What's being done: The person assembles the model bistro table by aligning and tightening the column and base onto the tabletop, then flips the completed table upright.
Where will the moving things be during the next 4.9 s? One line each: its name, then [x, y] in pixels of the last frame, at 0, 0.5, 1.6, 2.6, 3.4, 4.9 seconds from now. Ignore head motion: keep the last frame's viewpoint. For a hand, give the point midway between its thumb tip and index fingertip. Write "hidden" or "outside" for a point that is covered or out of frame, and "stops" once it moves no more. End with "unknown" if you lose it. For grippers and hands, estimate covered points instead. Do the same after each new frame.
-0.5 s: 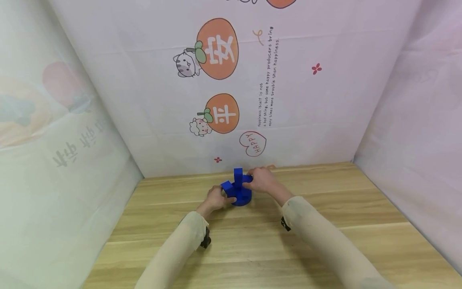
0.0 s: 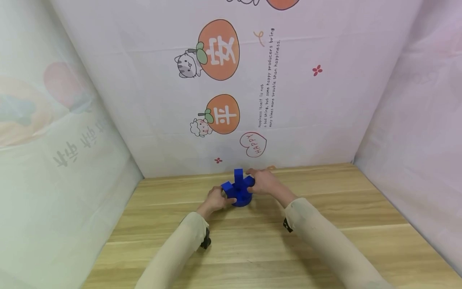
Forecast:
right hand: [252, 181] [254, 186] [247, 189] [250, 184] [251, 186] [258, 193]

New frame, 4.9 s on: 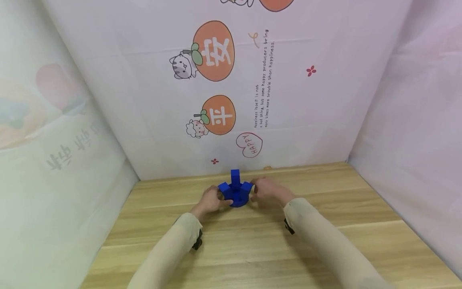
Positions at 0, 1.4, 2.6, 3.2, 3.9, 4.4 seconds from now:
blue round model tabletop with legs: [238, 199] [236, 191] [234, 177] [236, 179] [237, 177] [238, 183]
blue model table leg: [245, 189] [245, 179] [242, 164] [245, 164] hidden hidden
left hand: [231, 196] [233, 189] [228, 184] [229, 180] [229, 179] [231, 185]
right hand: [254, 193] [252, 191] [250, 177] [252, 180] [254, 180] [254, 184]

